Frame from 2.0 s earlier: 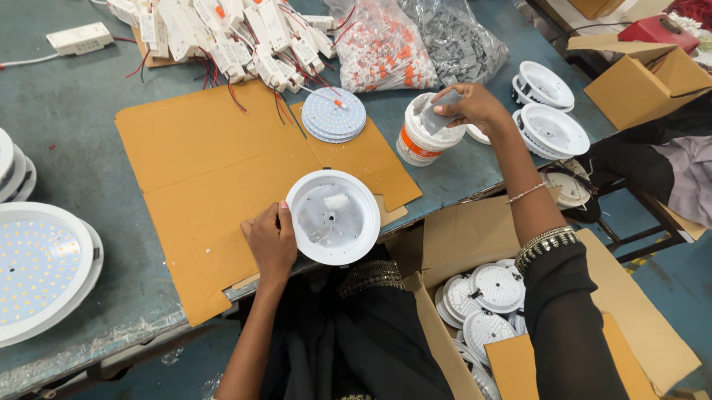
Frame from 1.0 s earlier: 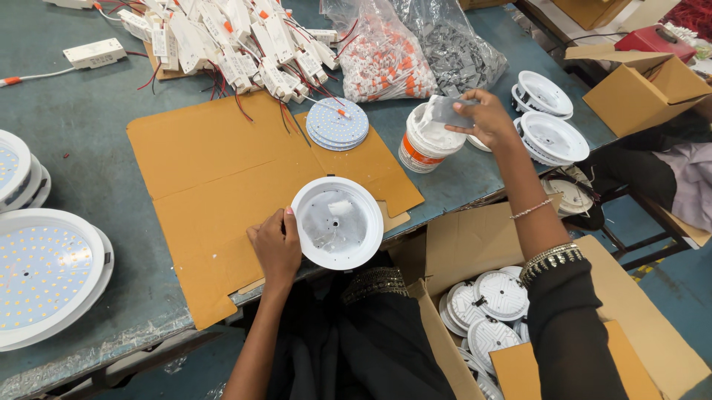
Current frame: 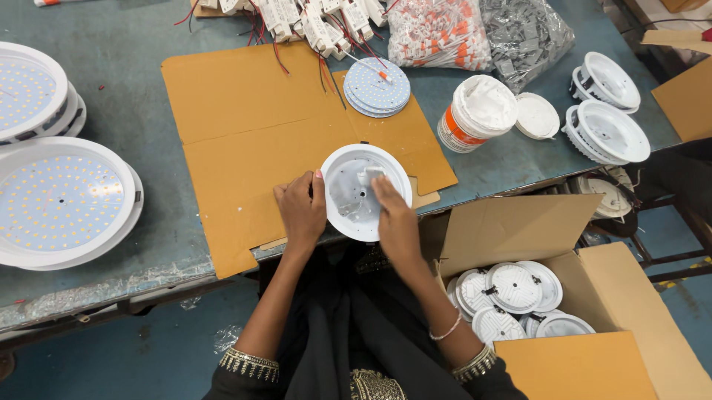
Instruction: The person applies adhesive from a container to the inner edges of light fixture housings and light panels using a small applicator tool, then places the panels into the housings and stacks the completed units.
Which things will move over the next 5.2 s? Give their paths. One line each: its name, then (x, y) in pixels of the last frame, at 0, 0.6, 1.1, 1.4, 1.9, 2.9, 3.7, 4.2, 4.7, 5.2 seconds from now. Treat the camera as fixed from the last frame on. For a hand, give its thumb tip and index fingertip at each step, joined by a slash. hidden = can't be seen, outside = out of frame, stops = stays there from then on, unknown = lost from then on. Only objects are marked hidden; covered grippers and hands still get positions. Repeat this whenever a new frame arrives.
white round light housing: (364, 192) (367, 192) (389, 204) (389, 201) (387, 189) (393, 196) stops
flat metal scraper: (376, 180) (395, 192) (410, 175) (401, 177) (380, 220) (400, 224) (393, 215) (396, 195) (401, 188) (405, 219)
left hand: (319, 173)/(317, 193) (330, 164)/(331, 180) (376, 191)/(369, 168) (376, 186)/(369, 164) (360, 158)/(362, 169) (376, 174)/(375, 157) (363, 179)/(365, 161) stops
right hand: (383, 205)/(373, 178) (405, 200)/(403, 193) (407, 170)/(410, 185) (393, 182)/(393, 176) (389, 227)/(368, 207) (396, 230)/(395, 212) (398, 231)/(392, 214) (402, 204)/(395, 189) (399, 192)/(392, 177) (404, 225)/(403, 207)

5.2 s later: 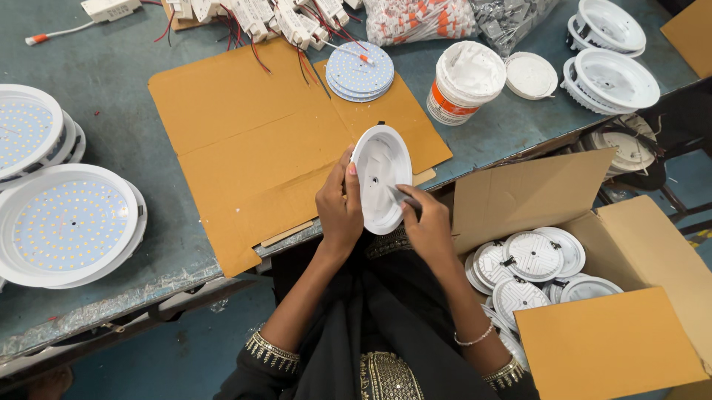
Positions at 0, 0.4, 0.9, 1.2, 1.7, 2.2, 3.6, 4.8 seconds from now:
white round light housing: (380, 179) (381, 181) (376, 182) (378, 182) (381, 182) (375, 179) (372, 177) (360, 167)
flat metal scraper: (402, 198) (379, 213) (389, 162) (398, 191) (380, 171) (373, 163) (391, 159) (440, 136)
left hand: (350, 167)/(351, 147) (350, 176)/(350, 154) (346, 174)/(346, 153) (347, 176)/(346, 153) (355, 177)/(354, 154) (342, 168)/(347, 149) (342, 164)/(346, 152) (399, 76)/(332, 28)
right hand: (402, 203)/(398, 186) (373, 215)/(375, 196) (392, 174)/(390, 157) (397, 194)/(400, 186) (375, 176)/(380, 168) (378, 171)/(373, 157) (397, 168)/(392, 154) (439, 138)/(434, 134)

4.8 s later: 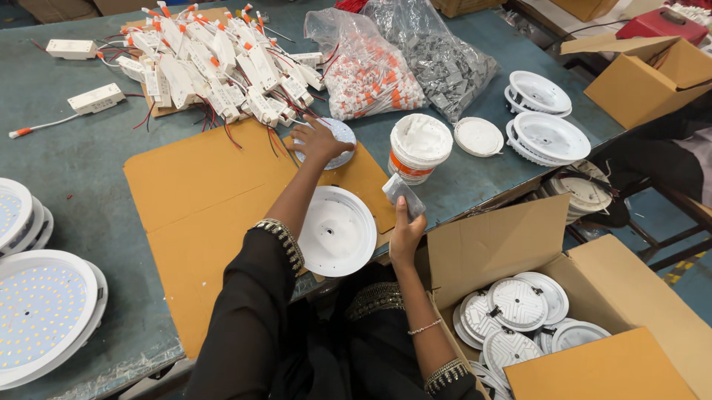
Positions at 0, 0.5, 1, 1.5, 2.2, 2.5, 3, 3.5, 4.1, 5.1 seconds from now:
flat metal scraper: (404, 197) (402, 197) (443, 125) (424, 101) (413, 102) (409, 109) (412, 121) (459, 117) (460, 134) (445, 101)
round LED panel with metal back: (327, 140) (247, 165) (233, 169) (233, 168) (233, 169) (232, 169) (235, 170) stops
left hand: (362, 145)/(298, 108) (207, 163)/(268, 141) (181, 171)/(246, 145) (180, 169)/(245, 142) (182, 169)/(246, 143) (180, 168)/(246, 144) (183, 169)/(248, 146) stops
right hand: (403, 199)/(399, 195) (401, 199)/(399, 194) (437, 129)/(451, 120) (418, 101)/(423, 78) (404, 101)/(409, 78) (403, 111)/(406, 90) (410, 127)/(403, 111) (453, 114)/(460, 96) (456, 131)/(465, 119) (443, 97)/(455, 80)

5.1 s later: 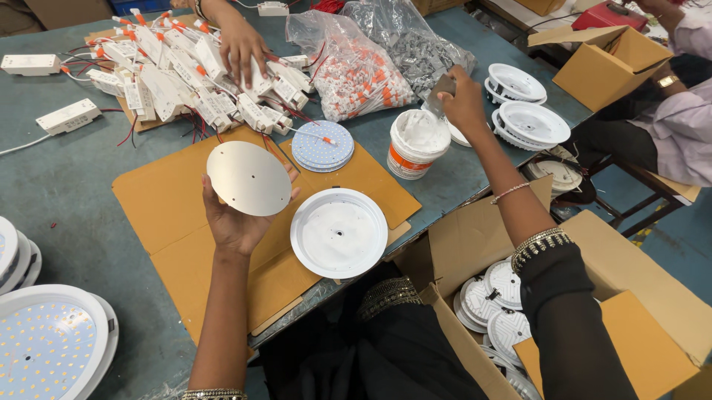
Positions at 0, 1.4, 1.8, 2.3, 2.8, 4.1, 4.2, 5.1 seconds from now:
flat metal scraper: (439, 96) (412, 109) (428, 110) (437, 123) (426, 117) (277, 195) (275, 196) (310, 177)
round LED panel with metal back: (249, 178) (250, 177) (257, 178) (278, 184) (275, 185) (291, 188) (289, 190) (302, 194)
left hand: (200, 180)/(255, 152) (199, 179)/(255, 152) (211, 180)/(262, 152) (236, 184)/(288, 160) (231, 185)/(285, 159) (248, 199)/(305, 170) (245, 201)/(305, 173) (271, 195)/(307, 179)
right hand: (437, 91)/(448, 74) (412, 108)/(416, 92) (428, 112)/(433, 97) (439, 124)/(433, 114) (428, 117)/(426, 108) (295, 223)/(279, 196) (299, 230)/(279, 204) (318, 182)/(302, 167)

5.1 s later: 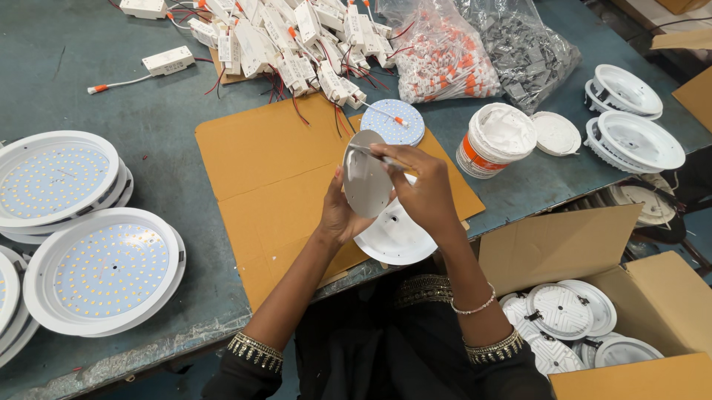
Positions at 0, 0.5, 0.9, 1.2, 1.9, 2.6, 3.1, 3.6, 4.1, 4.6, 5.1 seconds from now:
flat metal scraper: (382, 158) (383, 156) (369, 198) (390, 167) (397, 173) (395, 160) (401, 187) (387, 188) (370, 203) (461, 175) (467, 180)
round LED panel with metal back: (366, 173) (368, 174) (361, 172) (358, 169) (355, 167) (370, 173) (345, 166) (347, 166) (350, 160) (359, 167) (398, 221)
left hand: (337, 168)/(373, 159) (338, 168)/(374, 164) (327, 165)/(373, 158) (321, 160)/(368, 151) (322, 165)/(367, 152) (363, 189)/(367, 140) (321, 175)/(355, 150) (325, 182)/(356, 149) (353, 197)/(332, 132) (334, 177)/(365, 139) (406, 259)/(420, 220)
right hand: (388, 165)/(376, 147) (391, 164)/(379, 149) (373, 202)/(359, 184) (396, 173)/(387, 157) (397, 177)/(395, 165) (385, 159)/(388, 156) (398, 187)/(394, 188) (383, 190)/(385, 186) (363, 206)/(365, 204) (462, 176)/(457, 176) (471, 183)/(468, 176)

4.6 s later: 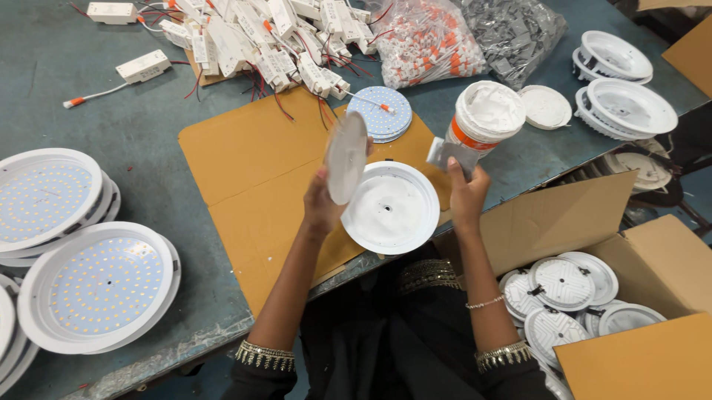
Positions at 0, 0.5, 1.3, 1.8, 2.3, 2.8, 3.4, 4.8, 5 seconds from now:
flat metal scraper: (452, 157) (459, 161) (457, 156) (455, 149) (451, 154) (422, 163) (423, 166) (442, 149) (416, 163)
round LED panel with metal back: (346, 158) (392, 209) (385, 207) (386, 201) (385, 201) (391, 204) (392, 204) (376, 202) (375, 205)
left hand: (321, 170)/(351, 129) (403, 246)/(414, 205) (352, 206)/(336, 198) (354, 211)/(337, 200) (368, 202)/(351, 197) (369, 206)/(355, 198) (372, 205)/(359, 198) (349, 204)/(339, 194) (348, 209)/(340, 200)
right hand: (452, 157)/(448, 158) (463, 164)/(460, 157) (464, 159)/(461, 152) (462, 152)/(455, 145) (458, 157)/(453, 149) (424, 164)/(423, 163) (421, 169)/(421, 175) (448, 156)/(448, 151) (417, 168)/(414, 163)

